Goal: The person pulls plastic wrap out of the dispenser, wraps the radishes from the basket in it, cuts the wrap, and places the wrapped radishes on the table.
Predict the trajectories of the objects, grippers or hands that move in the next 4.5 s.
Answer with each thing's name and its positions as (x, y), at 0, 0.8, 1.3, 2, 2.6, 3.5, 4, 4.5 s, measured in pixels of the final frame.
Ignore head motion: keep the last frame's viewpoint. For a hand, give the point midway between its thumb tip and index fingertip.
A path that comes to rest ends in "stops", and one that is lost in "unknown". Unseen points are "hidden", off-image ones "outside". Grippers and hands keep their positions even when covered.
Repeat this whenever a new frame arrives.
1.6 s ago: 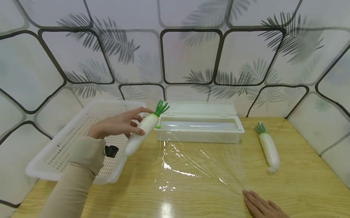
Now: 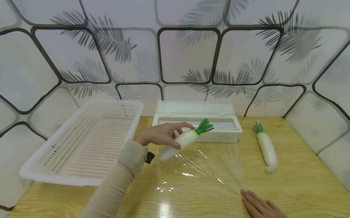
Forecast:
white radish with green leaves: (184, 140) (196, 155) (200, 163) (202, 169) (202, 168) stops
left hand: (187, 139) (197, 154) (202, 163) (204, 170) (202, 167) (165, 176) (155, 187) (157, 189)
right hand: (239, 212) (238, 211) (239, 211) (241, 212) (241, 212) (244, 204) (244, 196) (242, 192)

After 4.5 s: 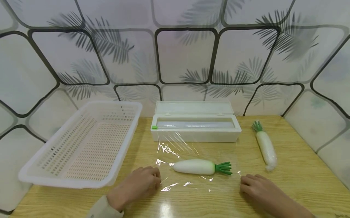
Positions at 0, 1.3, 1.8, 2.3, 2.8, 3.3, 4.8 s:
sheet of clear plastic wrap: (199, 165) (199, 164) (199, 159) (199, 157) stops
left hand: (157, 190) (156, 187) (157, 178) (156, 172) (159, 164) (161, 158) (156, 158)
right hand: (241, 191) (241, 186) (242, 178) (243, 172) (242, 165) (240, 161) (241, 157)

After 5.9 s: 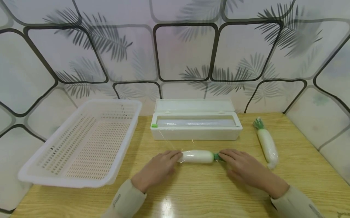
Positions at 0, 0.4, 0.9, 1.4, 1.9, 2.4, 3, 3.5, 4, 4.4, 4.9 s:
white radish with green leaves: (199, 157) (198, 154) (198, 151) (198, 151) (197, 146) (197, 144) (196, 144) (192, 146) stops
sheet of clear plastic wrap: (199, 150) (198, 148) (198, 146) (198, 146) (197, 143) (196, 141) (195, 141) (189, 144) stops
left hand: (179, 162) (178, 154) (178, 148) (177, 150) (174, 146) (174, 144) (165, 138) (156, 127) stops
right hand: (222, 162) (221, 158) (220, 152) (220, 149) (220, 145) (217, 141) (219, 141) (212, 131) (183, 127) (162, 127) (152, 126)

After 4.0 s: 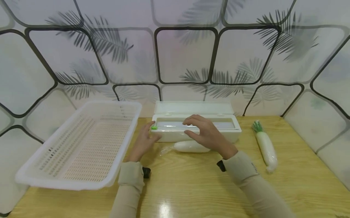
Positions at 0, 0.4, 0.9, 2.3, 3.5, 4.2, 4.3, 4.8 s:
right hand: (183, 129) (162, 129) (152, 128) (154, 130) (172, 128) (196, 129) (201, 129) (222, 130)

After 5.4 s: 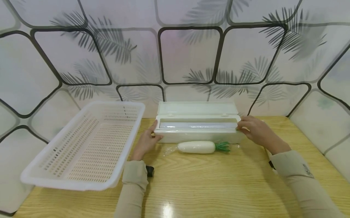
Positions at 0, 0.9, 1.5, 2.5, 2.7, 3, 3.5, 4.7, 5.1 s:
left hand: (159, 127) (160, 128) (165, 130) (165, 134) (165, 135) (165, 135) (164, 133) (163, 140) (163, 145)
right hand: (238, 131) (243, 131) (237, 132) (237, 135) (238, 136) (238, 135) (239, 135) (241, 140) (242, 145)

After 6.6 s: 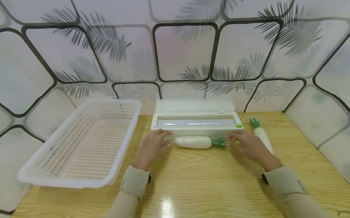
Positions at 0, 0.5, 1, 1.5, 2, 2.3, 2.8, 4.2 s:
white radish with green leaves: (198, 142) (198, 142) (197, 142) (198, 142) (197, 148) (197, 149) (198, 149) hidden
sheet of clear plastic wrap: (197, 142) (197, 142) (197, 142) (198, 142) (197, 148) (197, 149) (198, 149) hidden
left hand: (170, 139) (178, 151) (173, 141) (173, 142) (169, 146) stops
right hand: (229, 142) (217, 149) (224, 143) (227, 144) stops

